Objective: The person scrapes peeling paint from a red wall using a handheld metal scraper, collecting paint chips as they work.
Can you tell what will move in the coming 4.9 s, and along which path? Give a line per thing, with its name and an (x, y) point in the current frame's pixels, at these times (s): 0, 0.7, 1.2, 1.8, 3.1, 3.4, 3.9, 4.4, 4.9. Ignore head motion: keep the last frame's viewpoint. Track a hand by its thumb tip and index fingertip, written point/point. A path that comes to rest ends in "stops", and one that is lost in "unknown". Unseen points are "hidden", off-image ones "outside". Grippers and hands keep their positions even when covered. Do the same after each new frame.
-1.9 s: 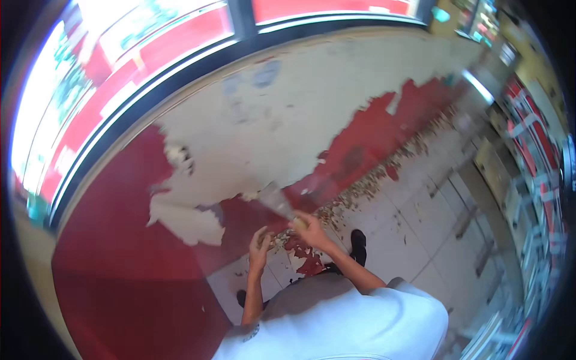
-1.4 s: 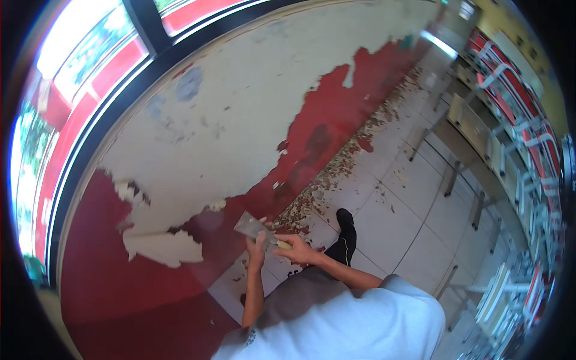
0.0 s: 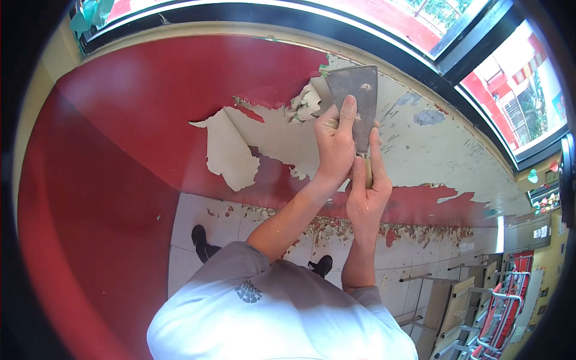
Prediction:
metal paint scraper: (359, 117) (355, 116) (355, 98) (355, 116) (360, 113) (356, 104) stops
left hand: (347, 97)/(366, 112) (347, 92)/(363, 109) (344, 82)/(360, 101) (347, 95)/(364, 112) (344, 90)/(369, 105) (339, 81)/(366, 96) stops
right hand: (359, 161)/(373, 132) (357, 159)/(371, 133) (357, 142)/(372, 114) (356, 158)/(370, 132) (359, 157)/(371, 131) (356, 151)/(370, 123) (357, 148)/(370, 122) (363, 146)/(373, 120) (367, 145)/(375, 118)

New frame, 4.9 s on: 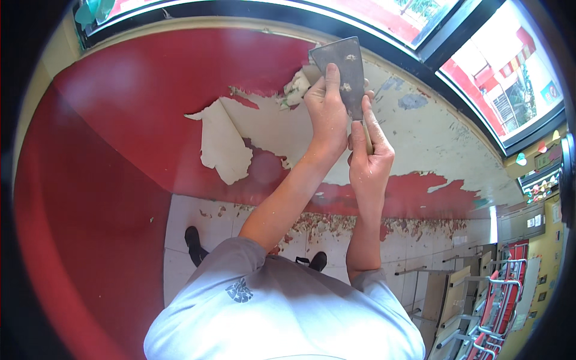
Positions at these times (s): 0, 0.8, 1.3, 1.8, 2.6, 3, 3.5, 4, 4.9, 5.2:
metal paint scraper: (348, 86) (341, 89) (342, 93) (346, 93) (350, 98) (349, 78) (350, 105) (344, 93) (346, 107) (342, 98)
left hand: (328, 64)/(355, 77) (321, 74)/(347, 84) (324, 71)/(350, 83) (327, 67)/(355, 82) (328, 68)/(356, 79) (326, 56)/(354, 66) (332, 89)/(354, 99) (335, 92)/(359, 102) (341, 99)/(359, 119) (333, 92)/(353, 109)
right hand: (358, 125)/(364, 100) (359, 131)/(364, 103) (350, 131)/(358, 105) (354, 135)/(361, 110) (357, 132)/(364, 107) (360, 120)/(366, 96) (358, 139)/(364, 118) (352, 137)/(361, 114) (353, 151)/(362, 128) (348, 142)/(357, 122)

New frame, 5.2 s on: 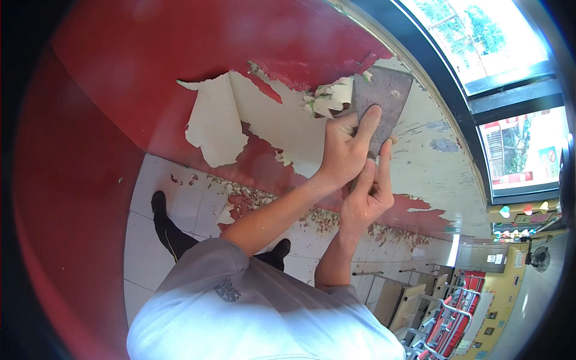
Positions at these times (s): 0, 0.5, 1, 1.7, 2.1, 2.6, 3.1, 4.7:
metal paint scraper: (377, 119) (374, 126) (371, 123) (367, 130) (367, 116) (373, 105) (372, 101) (382, 97)
left hand: (375, 113)/(386, 136) (370, 113)/(382, 139) (368, 112)/(378, 135) (364, 117)/(372, 140) (364, 104)/(374, 123) (366, 90)/(379, 115) (366, 93)/(383, 110) (374, 93)/(399, 107)
right hand: (367, 168)/(382, 148) (366, 172)/(383, 147) (359, 173)/(374, 151) (359, 171)/(375, 150) (358, 160)/(374, 138) (361, 156)/(376, 130) (372, 151)/(386, 124) (393, 149)/(400, 121)

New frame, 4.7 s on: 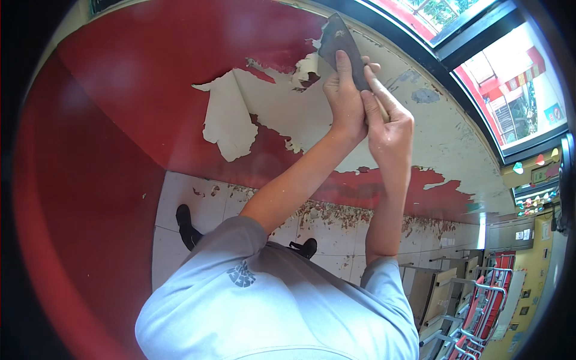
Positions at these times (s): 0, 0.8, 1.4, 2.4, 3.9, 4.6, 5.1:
metal paint scraper: (349, 61) (344, 79) (333, 86) (328, 76) (340, 106) (334, 93) (327, 103)
left hand: (341, 60)/(369, 68) (343, 70)/(356, 92) (333, 73)/(343, 95) (332, 69)/(336, 92) (333, 101)/(343, 116) (322, 90)/(326, 112) (309, 93)/(319, 107)
right hand: (369, 99)/(371, 77) (342, 121)/(354, 98) (328, 127)/(344, 103) (317, 121)/(333, 100) (333, 141)/(347, 123) (333, 132)/(343, 109) (323, 134)/(333, 112)

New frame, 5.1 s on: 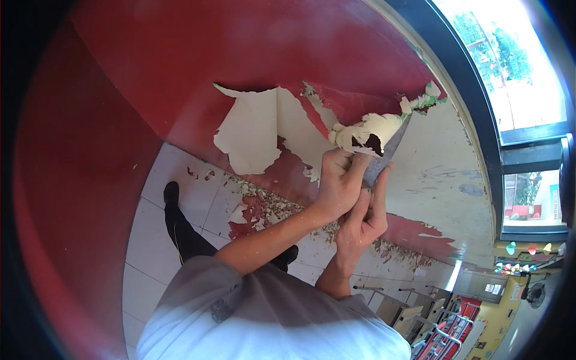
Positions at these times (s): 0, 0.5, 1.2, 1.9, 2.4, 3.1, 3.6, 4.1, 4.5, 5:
metal paint scraper: (378, 165) (367, 167) (363, 161) (341, 159) (337, 156) (320, 137) (311, 137) (310, 137) (303, 138) (311, 135)
curled flap of peeling paint: (369, 134) (370, 135) (360, 126) (367, 131) (366, 132) (379, 141) stops
left hand: (366, 150)/(368, 167) (358, 147)/(370, 152) (349, 143)/(363, 151) (330, 137)/(345, 142) (329, 134)/(343, 143) (314, 131)/(329, 146) (302, 130)/(318, 139) (301, 125)/(320, 135) (295, 132)/(313, 144) (300, 127)/(317, 138)
right hand: (360, 197)/(378, 173) (353, 192)/(373, 168) (354, 192)/(368, 165) (338, 183)/(351, 156) (336, 180)/(347, 156) (325, 181)/(337, 156) (312, 177)/(324, 151) (311, 175)/(323, 147) (305, 180)/(316, 154) (302, 178)/(320, 151)

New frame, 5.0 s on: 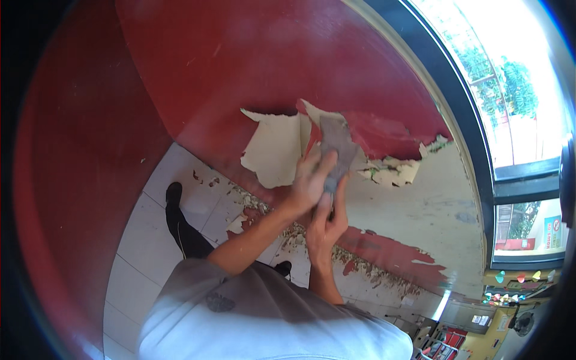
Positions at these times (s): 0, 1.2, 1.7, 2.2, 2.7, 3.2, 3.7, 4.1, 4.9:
metal paint scraper: (337, 157) (329, 160) (341, 168) (342, 166) (344, 167) (343, 161) (329, 204) (378, 214) (374, 249)
curled flap of peeling paint: (394, 171) (394, 171) (394, 171) (394, 171) (394, 171) (394, 171) (394, 171) (394, 171) (387, 137)
left hand: (329, 149)/(341, 161) (328, 153)/(336, 168) (340, 157)/(343, 173) (345, 152)/(348, 171) (347, 152)/(349, 174) (345, 154)/(350, 168) (324, 197)/(328, 206) (293, 219)/(296, 219) (395, 138)/(417, 132)
right hand: (323, 195)/(341, 173) (317, 201)/(336, 182) (324, 204)/(342, 185) (324, 204)/(347, 185) (323, 205)/(344, 184) (329, 197)/(348, 179) (325, 231)/(335, 216) (367, 241)/(377, 227) (359, 271)/(368, 259)

